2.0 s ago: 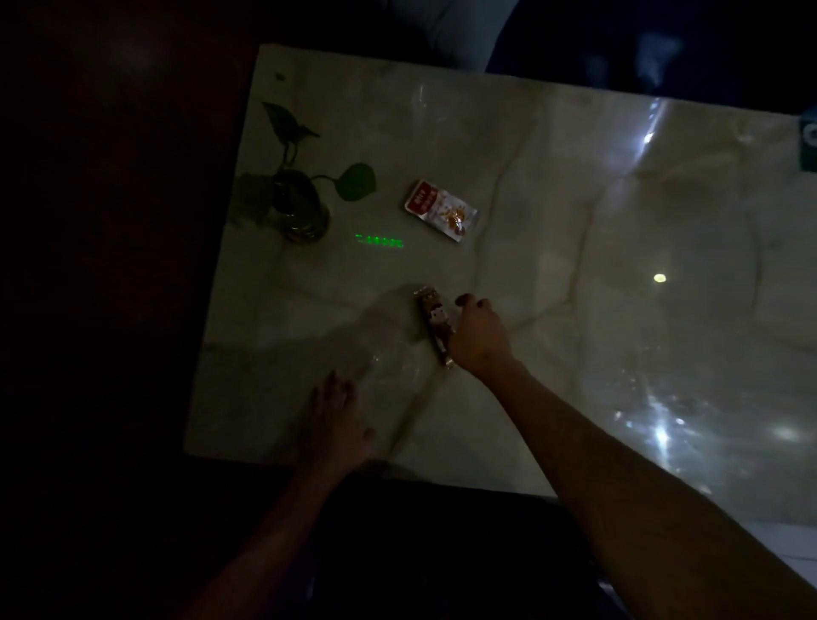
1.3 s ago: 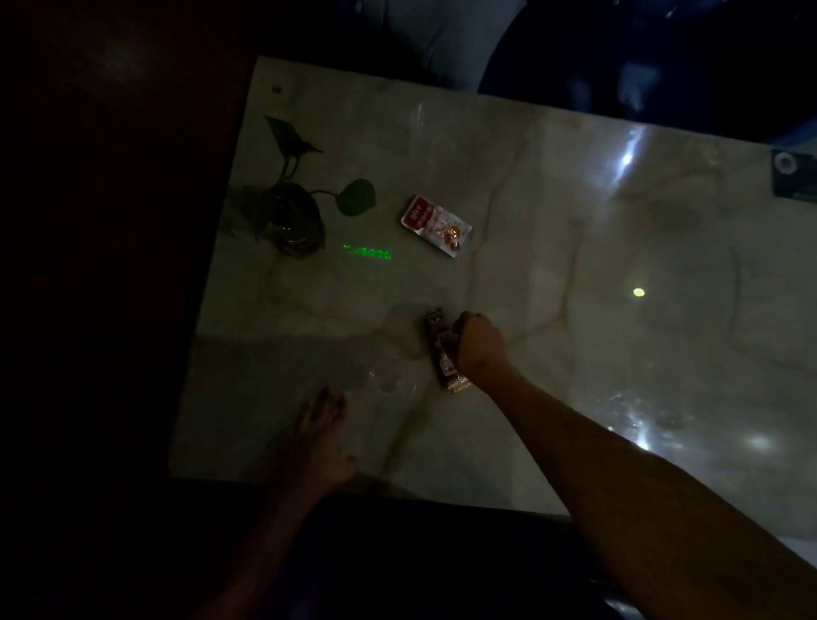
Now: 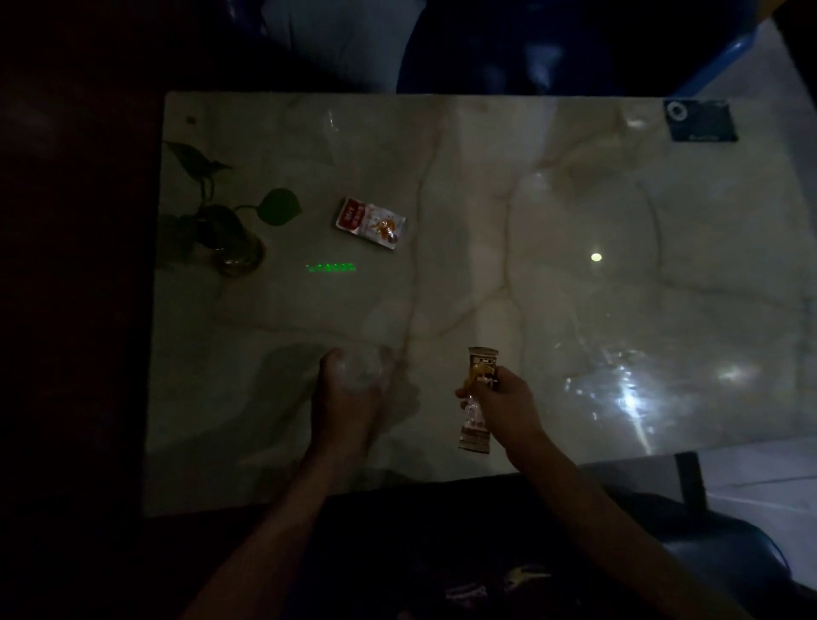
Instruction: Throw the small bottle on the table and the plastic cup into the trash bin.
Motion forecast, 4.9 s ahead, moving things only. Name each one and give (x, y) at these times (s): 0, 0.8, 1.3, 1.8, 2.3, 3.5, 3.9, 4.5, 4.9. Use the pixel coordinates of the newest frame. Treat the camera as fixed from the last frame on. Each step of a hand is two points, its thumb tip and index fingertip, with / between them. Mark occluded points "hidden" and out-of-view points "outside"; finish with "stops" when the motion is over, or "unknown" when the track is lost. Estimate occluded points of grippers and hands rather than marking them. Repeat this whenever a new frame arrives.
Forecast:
brown snack wrapper: (479, 399) (455, 392) (691, 489) outside outside outside outside outside (785, 249)
clear plastic cup: (360, 369) (392, 389) (596, 401) outside outside outside outside outside (814, 262)
left hand: (390, 376)/(355, 355) (430, 405)/(398, 371) (582, 425)/(563, 380) outside/(804, 467) (804, 418)/(795, 384) outside outside outside (803, 279)/(780, 276)
right hand: (469, 386)/(466, 378) (441, 375)/(436, 371) (676, 496)/(679, 479) outside outside outside outside outside (789, 253)/(790, 253)

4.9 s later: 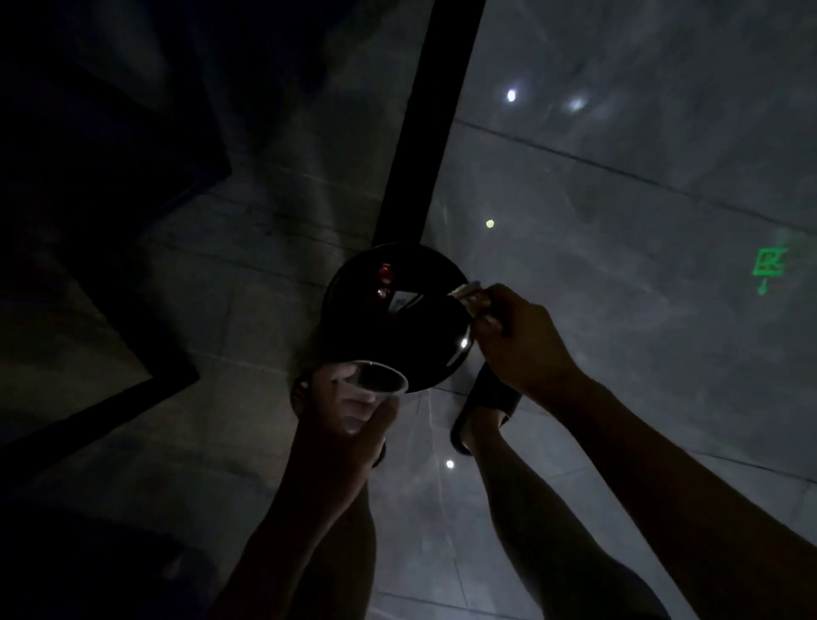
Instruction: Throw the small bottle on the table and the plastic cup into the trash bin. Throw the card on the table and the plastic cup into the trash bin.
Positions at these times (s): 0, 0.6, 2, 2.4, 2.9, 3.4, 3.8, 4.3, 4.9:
brown snack wrapper: (474, 302) (463, 278) (405, 305) (369, 301) (369, 301) (369, 301) hidden hidden hidden
clear plastic cup: (371, 390) (395, 326) hidden hidden hidden hidden hidden hidden hidden
left hand: (395, 411)/(363, 375) (414, 334)/(383, 307) (392, 390)/(351, 300) (396, 388)/(348, 296) (356, 358)/(326, 287) unknown
right hand: (479, 316)/(478, 316) (459, 279)/(457, 288) (407, 316)/(404, 307) (418, 340)/(414, 320) (431, 366)/(425, 338) unknown

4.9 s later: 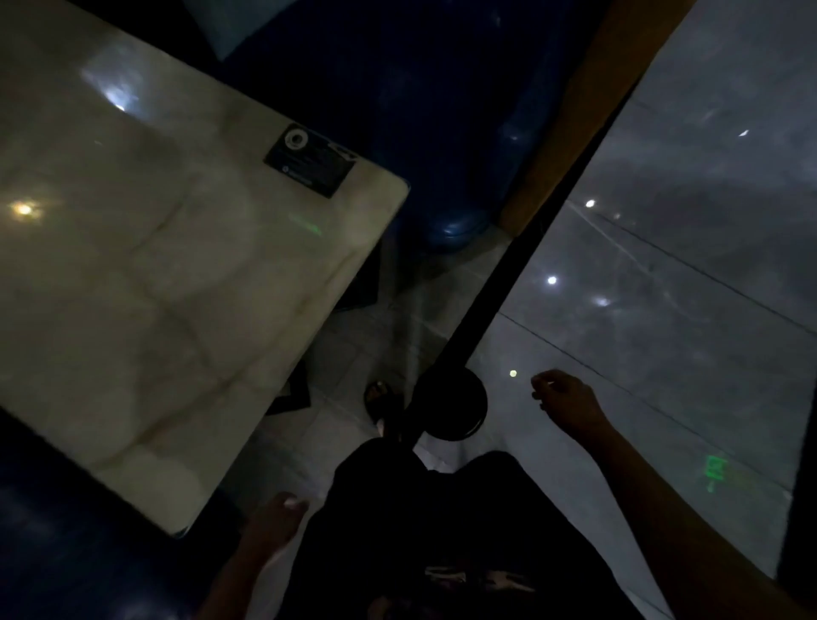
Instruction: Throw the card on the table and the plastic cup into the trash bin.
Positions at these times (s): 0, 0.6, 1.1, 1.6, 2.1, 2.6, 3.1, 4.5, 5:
left hand: (295, 494)/(282, 494) (387, 254)/(384, 255) (385, 257)/(377, 265) (333, 254)/(311, 259) (351, 245)/(310, 262) (356, 219)/(323, 249) (369, 209)/(338, 242) (288, 157)/(277, 201) (200, 100)/(183, 136)
right hand: (534, 381)/(531, 385) (581, 356)/(575, 364) (532, 174)/(528, 179) (435, 155)/(435, 165) (322, 174)/(322, 180) (330, 181)/(296, 187) (326, 159)/(299, 177) (178, 87)/(172, 107) (187, 74)/(166, 104)

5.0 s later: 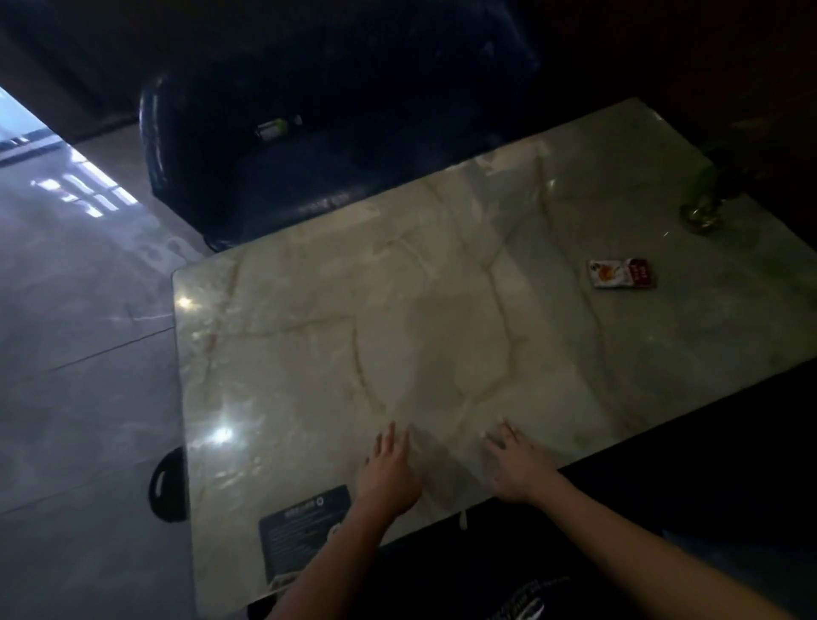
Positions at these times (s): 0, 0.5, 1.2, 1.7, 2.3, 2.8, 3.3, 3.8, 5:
red and white packet: (620, 274) (620, 274) (620, 274) (620, 274) (620, 274) (620, 274) (630, 271) (547, 333) (362, 436)
clear plastic cup: hidden hidden hidden (713, 310) (698, 316) (699, 340) (689, 349) (656, 367) (480, 433)
left hand: (420, 469)/(405, 426) (418, 490)/(414, 448) (599, 373)/(595, 338) (599, 385)/(599, 349) (604, 384)/(602, 345) (640, 307)/(633, 287) (631, 293)/(640, 260) (545, 345)/(544, 340) (367, 449)/(371, 437)
right hand: (487, 476)/(486, 431) (554, 410)/(566, 383) (601, 422)/(600, 382) (690, 334)/(751, 334) (678, 308)/(704, 305) (682, 334)/(705, 334) (668, 344)/(697, 340) (635, 382)/(651, 360) (462, 449)/(479, 430)

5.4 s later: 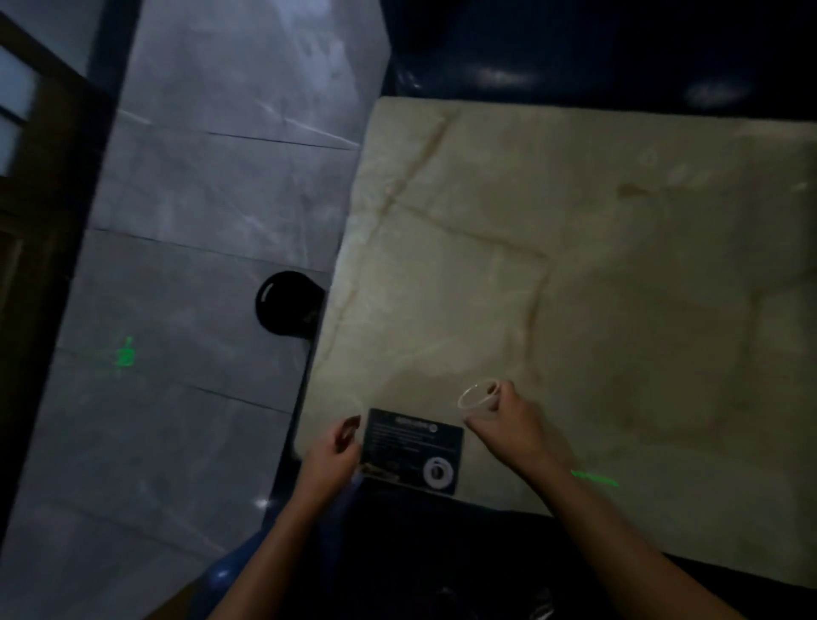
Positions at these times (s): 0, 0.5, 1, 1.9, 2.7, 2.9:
red and white packet: (349, 430) (354, 390) (347, 393) (269, 350) (81, 306) (81, 294)
clear plastic cup: (481, 400) (468, 412) (475, 395) (373, 398) (222, 311) (213, 315)
left hand: (353, 441)/(359, 432) (357, 402)/(366, 383) (347, 404)/(356, 386) (262, 360)/(278, 347) (73, 314)/(93, 304) (76, 302)/(95, 295)
right hand: (461, 414)/(483, 393) (449, 423)/(477, 411) (454, 405)/(479, 394) (351, 404)/(377, 401) (203, 319)/(229, 312) (192, 318)/(223, 316)

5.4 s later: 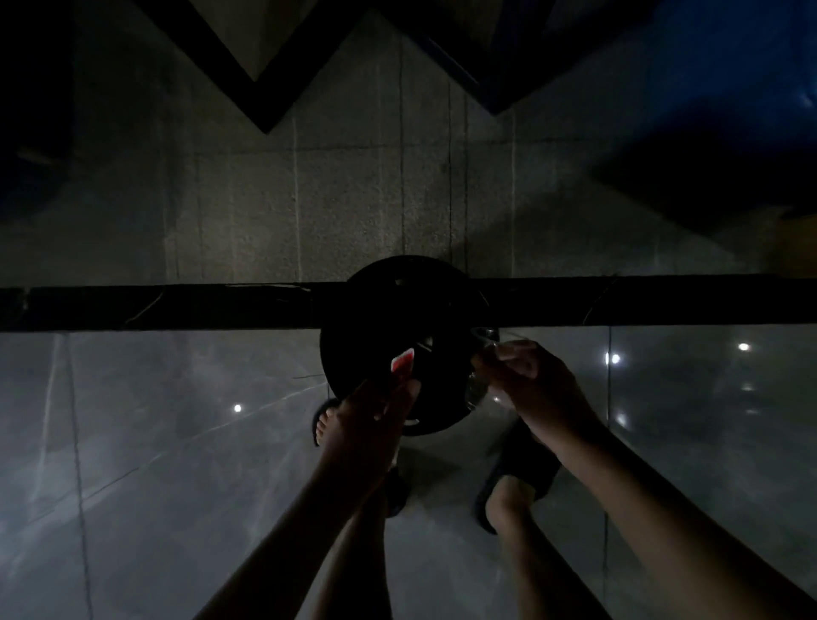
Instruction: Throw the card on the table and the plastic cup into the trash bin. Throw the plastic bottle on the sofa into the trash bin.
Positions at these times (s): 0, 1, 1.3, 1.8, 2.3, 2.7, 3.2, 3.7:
clear plastic cup: (492, 362) (478, 364) (437, 333) (411, 341) hidden hidden hidden hidden
right hand: (473, 361)/(489, 358) (447, 385)/(475, 347) (411, 352)/(444, 323) (420, 395)/(447, 348) (552, 526)/(585, 449) unknown

